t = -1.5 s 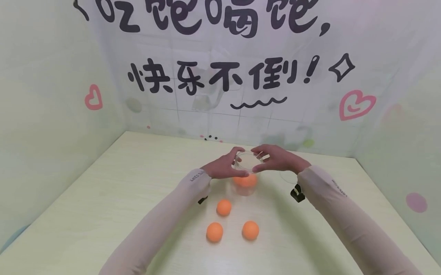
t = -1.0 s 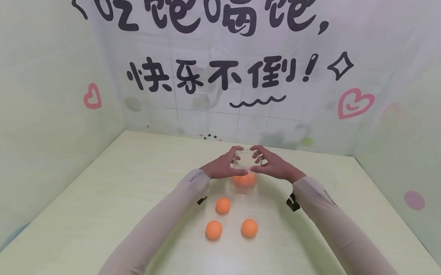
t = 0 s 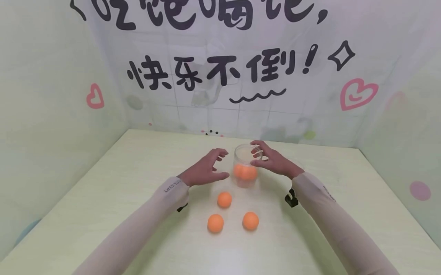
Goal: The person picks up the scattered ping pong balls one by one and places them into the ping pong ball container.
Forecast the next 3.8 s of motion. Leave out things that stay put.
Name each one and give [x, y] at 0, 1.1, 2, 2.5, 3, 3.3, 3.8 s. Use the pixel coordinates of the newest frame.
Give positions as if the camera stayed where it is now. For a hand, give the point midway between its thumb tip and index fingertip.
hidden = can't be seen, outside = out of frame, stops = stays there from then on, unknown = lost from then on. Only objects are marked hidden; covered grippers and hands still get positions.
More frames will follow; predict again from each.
orange ping pong ball: [216, 223] [216, 223] [218, 216] [220, 189] [222, 166] [226, 160] [235, 149]
left hand: [222, 163] [213, 225] [216, 218] [218, 189] [221, 166] [224, 160] [233, 149]

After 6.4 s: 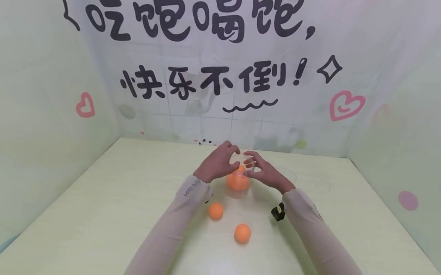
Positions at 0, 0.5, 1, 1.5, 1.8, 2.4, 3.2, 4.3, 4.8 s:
orange ping pong ball: [216, 211] [216, 211] [216, 211] [216, 211] [216, 211] [220, 211] [221, 204] [220, 169] [224, 160]
left hand: [232, 159] [223, 159] [220, 168] [221, 196] [221, 207] [217, 214] [218, 205] [217, 170] [220, 161]

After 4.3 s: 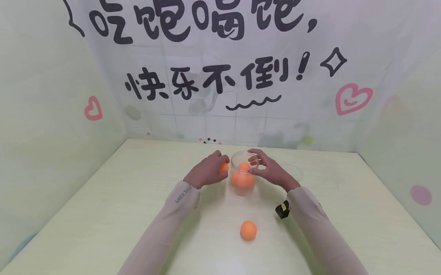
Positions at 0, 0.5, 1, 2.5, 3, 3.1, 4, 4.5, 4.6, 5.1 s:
orange ping pong ball: [224, 167] [227, 158] [236, 154] [249, 164] [251, 168] stops
left hand: [221, 168] [223, 159] [233, 155] [247, 161] [247, 160] [247, 161] [231, 157] [222, 162] [220, 163] [221, 179]

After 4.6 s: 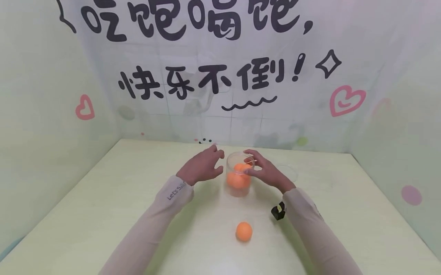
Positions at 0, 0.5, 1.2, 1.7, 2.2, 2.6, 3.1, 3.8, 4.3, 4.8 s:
orange ping pong ball: [244, 231] [244, 231] [244, 231] [244, 231] [247, 234] [246, 235] [245, 229] [236, 218] [228, 211] [223, 199]
left hand: [216, 164] [216, 180] [232, 215] [245, 238] [242, 236] [240, 237] [239, 231] [231, 218] [224, 212] [219, 200]

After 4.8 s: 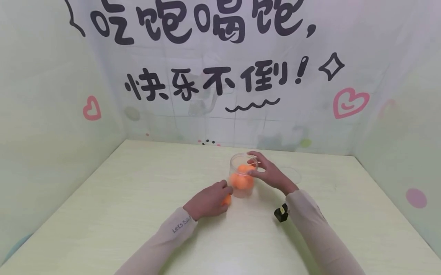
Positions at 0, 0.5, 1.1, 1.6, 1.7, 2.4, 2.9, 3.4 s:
orange ping pong ball: [226, 199] [223, 187] [222, 171] [223, 160] [225, 158] [240, 156] [243, 161] [243, 162]
left hand: [223, 200] [220, 187] [219, 171] [220, 161] [221, 158] [236, 158] [240, 162] [240, 161]

